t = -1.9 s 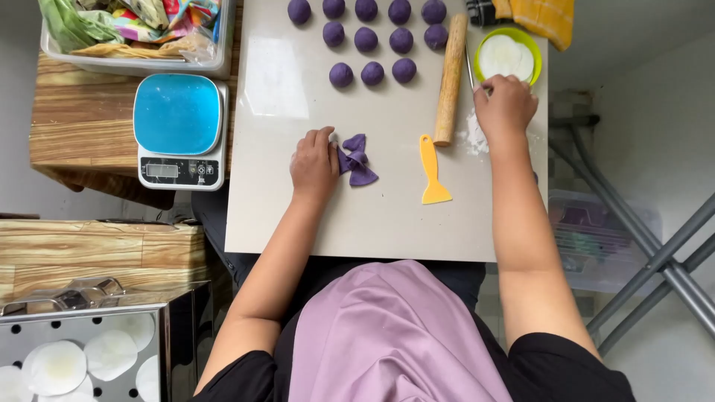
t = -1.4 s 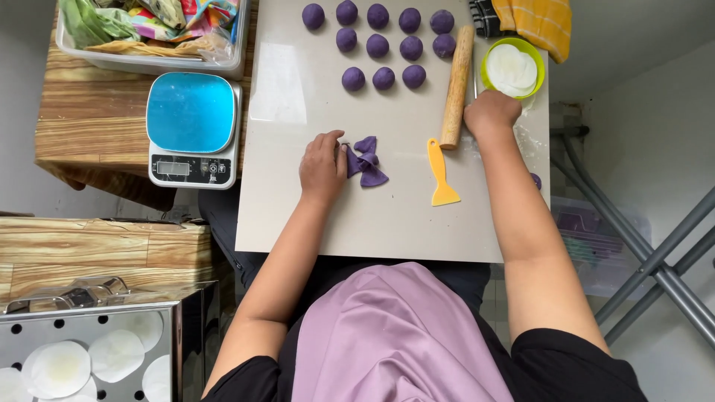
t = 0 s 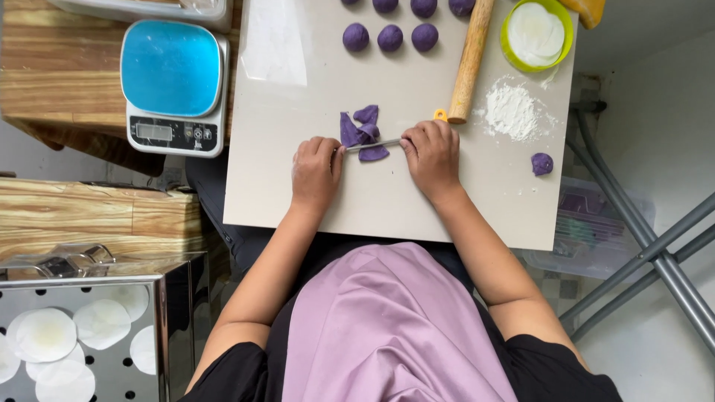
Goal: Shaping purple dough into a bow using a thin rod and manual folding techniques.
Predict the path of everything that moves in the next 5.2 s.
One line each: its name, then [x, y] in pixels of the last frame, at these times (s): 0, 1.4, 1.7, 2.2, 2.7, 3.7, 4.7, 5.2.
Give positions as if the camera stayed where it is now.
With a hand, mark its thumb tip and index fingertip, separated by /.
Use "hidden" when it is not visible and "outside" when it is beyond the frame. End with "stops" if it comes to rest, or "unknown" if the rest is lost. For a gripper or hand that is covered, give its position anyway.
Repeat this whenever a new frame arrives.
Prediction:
thin metal rod: [378, 143] [384, 158] [386, 162] [383, 149] [381, 149] [382, 164] stops
left hand: [341, 148]/[336, 150] [339, 178]/[347, 162] [344, 183]/[351, 167] [373, 179]/[344, 137] [363, 181]/[346, 135] [362, 198]/[355, 155] [341, 163]/[338, 158] [350, 160]/[343, 159]
right hand: [400, 140]/[407, 140] [393, 187]/[399, 157] [394, 195]/[401, 162] [374, 178]/[394, 136] [372, 184]/[393, 139] [379, 210]/[392, 169] [393, 163]/[398, 163] [391, 161]/[398, 166]

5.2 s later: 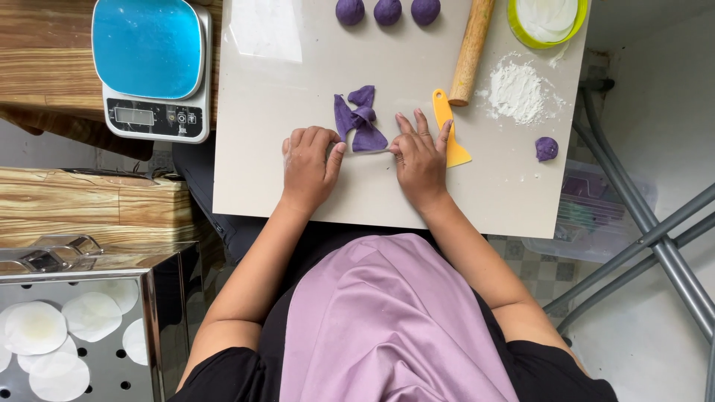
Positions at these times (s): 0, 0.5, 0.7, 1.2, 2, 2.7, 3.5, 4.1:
left hand: [344, 145]/[337, 144] [375, 168]/[360, 120] [377, 171]/[356, 122] [373, 189]/[354, 141] [379, 180]/[351, 131] [369, 194]/[355, 150] [354, 173]/[340, 174] [369, 167]/[343, 125]
right hand: [389, 146]/[396, 151] [389, 143]/[399, 144] [389, 143]/[396, 122] [373, 176]/[391, 134] [368, 155]/[394, 108] [364, 182]/[389, 129] [380, 155]/[391, 143] [370, 138]/[379, 96]

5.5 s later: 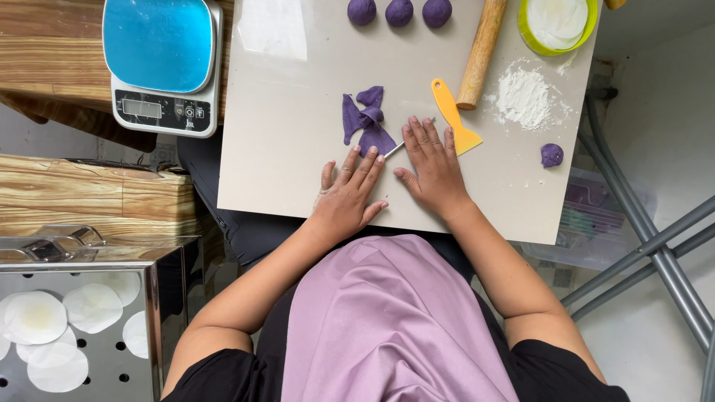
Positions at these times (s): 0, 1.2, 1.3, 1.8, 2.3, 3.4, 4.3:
thin metal rod: [392, 151] [386, 144] [384, 146] [375, 157] [383, 167] [436, 137] [428, 114]
left hand: [388, 204]/[381, 160] [368, 156]/[360, 113] [367, 163]/[359, 120] [357, 183]/[351, 141] [348, 186]/[350, 166] [356, 160]/[358, 156] [367, 158]/[364, 160]
right hand: [392, 170]/[402, 129] [392, 153]/[402, 119] [387, 159]/[400, 123] [378, 186]/[388, 147] [389, 185]/[383, 160] [420, 152]/[419, 143] [382, 158]/[388, 153]

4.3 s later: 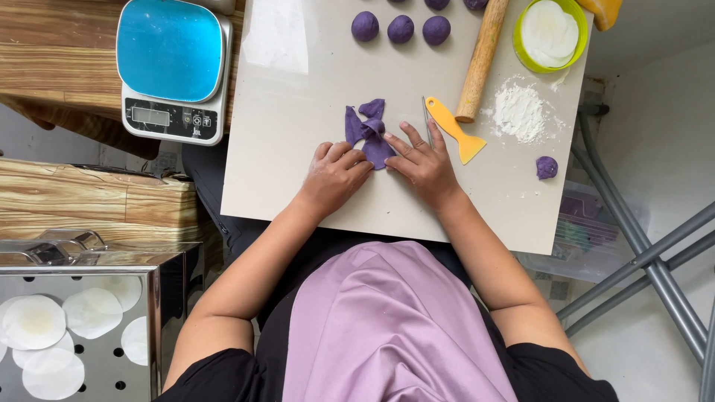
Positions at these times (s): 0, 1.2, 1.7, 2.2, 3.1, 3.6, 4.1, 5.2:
left hand: [369, 167]/[366, 169] [371, 156]/[372, 143] [360, 145]/[360, 143] [360, 136]/[356, 135] [357, 135]/[359, 139] [356, 134]/[358, 138] [354, 132]/[359, 134] [353, 137]/[362, 130]
right hand: [383, 167]/[389, 163] [386, 145]/[390, 144] [390, 135]/[392, 132] [391, 131]/[390, 131] [386, 138]/[386, 133] [387, 134]/[387, 129] [393, 127]/[386, 127] [390, 122]/[389, 122]

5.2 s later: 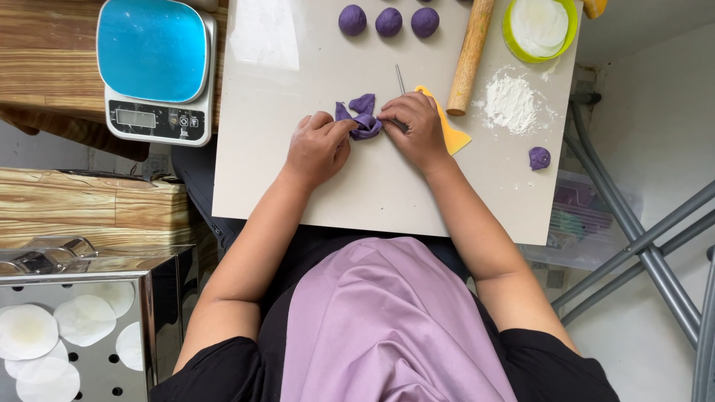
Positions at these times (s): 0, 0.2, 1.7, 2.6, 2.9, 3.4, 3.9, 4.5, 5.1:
thin metal rod: [409, 113] [409, 113] [409, 113] [409, 113] [409, 113] [409, 113] [416, 125] [410, 142] [415, 161]
left hand: [344, 135]/[352, 127] [343, 133]/[352, 126] [365, 130]/[353, 130] [363, 148]/[357, 136] [348, 136]/[346, 125] [341, 127]/[333, 103] [342, 129]/[339, 104] [343, 130]/[338, 103] [354, 107]/[354, 102]
right hand: [381, 118]/[380, 118] [380, 118]/[377, 119] [379, 113]/[383, 115] [384, 117]/[376, 121] [394, 110]/[380, 111] [404, 104]/[397, 98] [407, 112]/[410, 95] [414, 126]/[411, 123] [415, 165]/[418, 159]

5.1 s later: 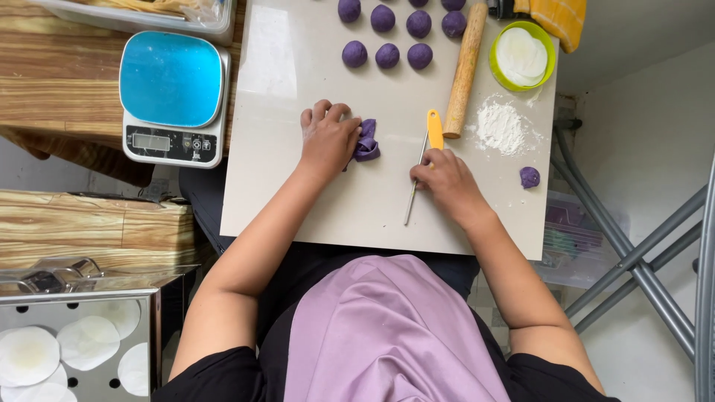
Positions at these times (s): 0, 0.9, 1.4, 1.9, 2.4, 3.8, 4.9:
thin metal rod: [417, 176] [411, 149] [455, 181] [394, 134] [385, 132] stops
left hand: [357, 130]/[357, 126] [374, 126]/[377, 113] [367, 118]/[368, 117] [362, 113]/[355, 114] [356, 126]/[351, 126] [358, 110]/[351, 103] [360, 123]/[352, 116]
right hand: [415, 183]/[417, 177] [410, 157]/[421, 144] [450, 179]/[449, 172] [390, 134]/[391, 130] [388, 133]/[392, 136] [391, 106]/[406, 75] [393, 133]/[402, 136]

